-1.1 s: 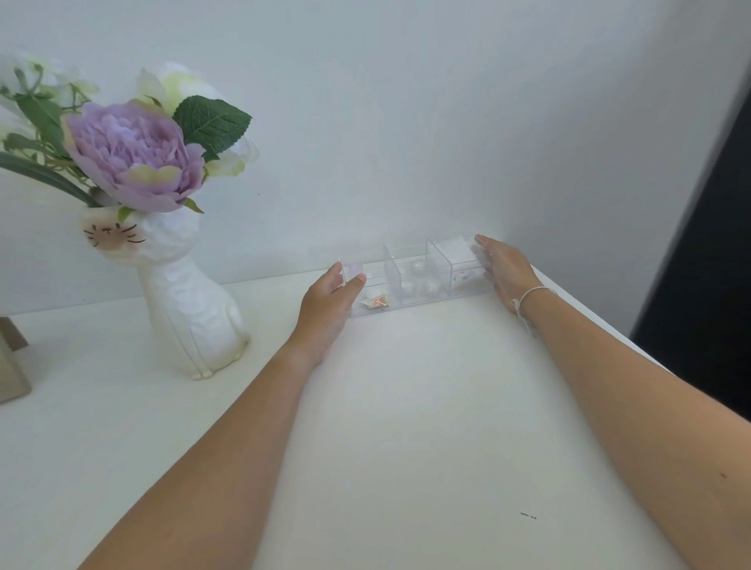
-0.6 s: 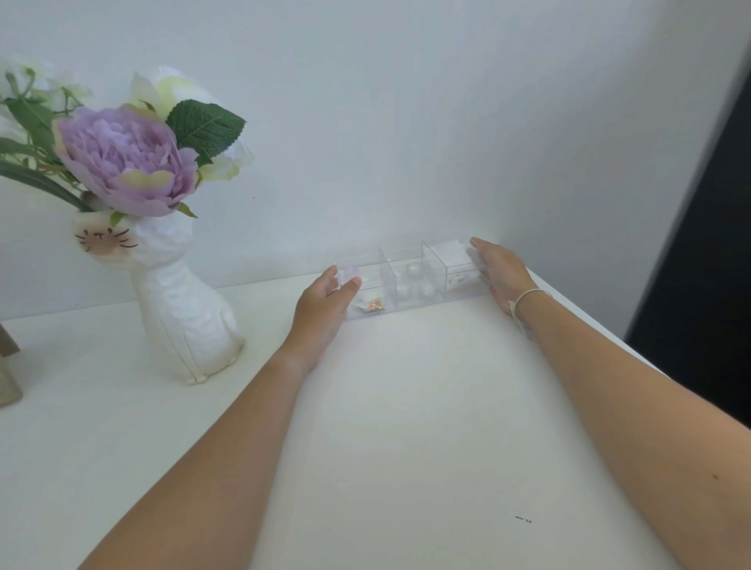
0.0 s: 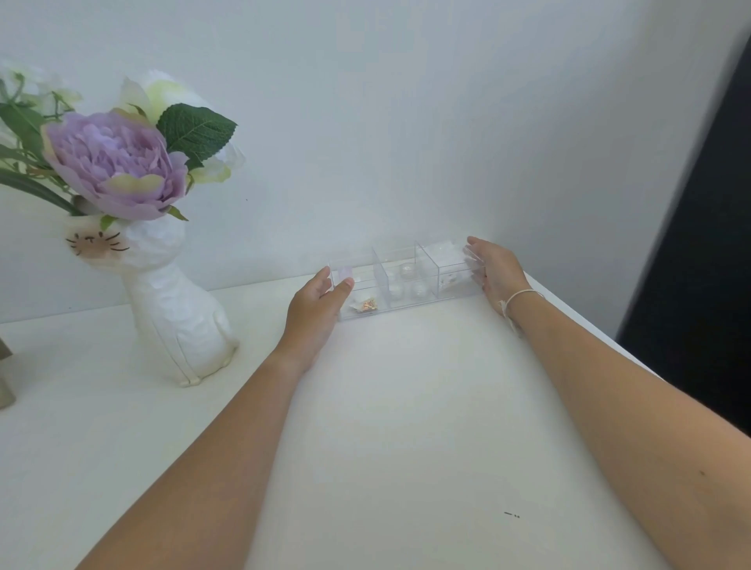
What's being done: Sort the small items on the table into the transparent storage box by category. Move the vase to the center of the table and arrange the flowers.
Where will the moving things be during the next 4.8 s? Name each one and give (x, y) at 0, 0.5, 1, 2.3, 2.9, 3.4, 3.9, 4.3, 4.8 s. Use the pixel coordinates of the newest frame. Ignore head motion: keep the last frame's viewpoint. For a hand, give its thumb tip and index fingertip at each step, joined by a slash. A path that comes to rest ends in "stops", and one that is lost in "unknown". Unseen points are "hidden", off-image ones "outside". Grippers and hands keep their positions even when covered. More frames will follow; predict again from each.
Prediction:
white cat-shaped vase: (167, 302) (167, 302) (167, 302) (167, 302) (179, 296) (186, 288) (178, 290) (182, 291) (172, 294)
purple peony: (115, 165) (115, 165) (115, 165) (115, 165) (148, 159) (161, 155) (143, 156) (15, 137) (15, 137)
left hand: (354, 279)/(348, 287) (333, 306)/(309, 285) (195, 408)/(187, 367) (133, 342)/(130, 313) (166, 326)/(171, 295) (179, 317)/(183, 288) (165, 318)/(158, 289) outside outside
right hand: (469, 253)/(467, 258) (503, 266)/(496, 255) (438, 351)/(425, 325) (185, 341)/(222, 295) (212, 321)/(223, 291) (225, 311)/(232, 284) (215, 316)/(230, 286) stops

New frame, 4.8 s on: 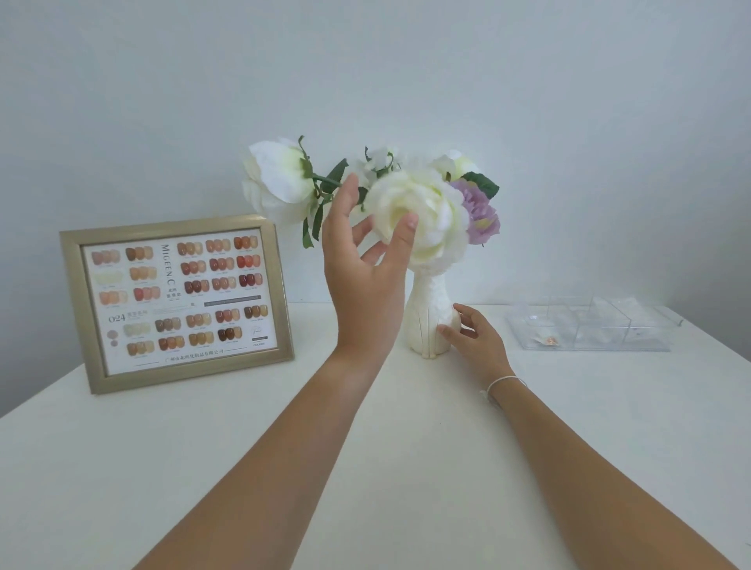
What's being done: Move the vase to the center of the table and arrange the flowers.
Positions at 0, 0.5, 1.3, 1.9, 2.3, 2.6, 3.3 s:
large open white rose: (419, 220) (461, 219) (450, 223) (450, 223) (450, 223) (443, 223) (423, 214)
half-closed white rose: (278, 180) (278, 180) (286, 173) (371, 199) (373, 197) (375, 194) (372, 185)
purple peony: (476, 213) (476, 213) (476, 213) (476, 213) (476, 213) (476, 206) (474, 191)
left hand: (409, 214)/(356, 171) (427, 224)/(416, 198) (294, 188)/(258, 160) (360, 210)/(346, 181) (380, 203)/(349, 172) (415, 209)/(375, 172) (428, 208)/(360, 170)
right hand: (440, 326)/(450, 305) (439, 325)/(448, 304) (441, 326)/(450, 303) (456, 309)/(466, 290) (506, 202)/(506, 191) (483, 200)/(476, 192) (460, 221)/(460, 202)

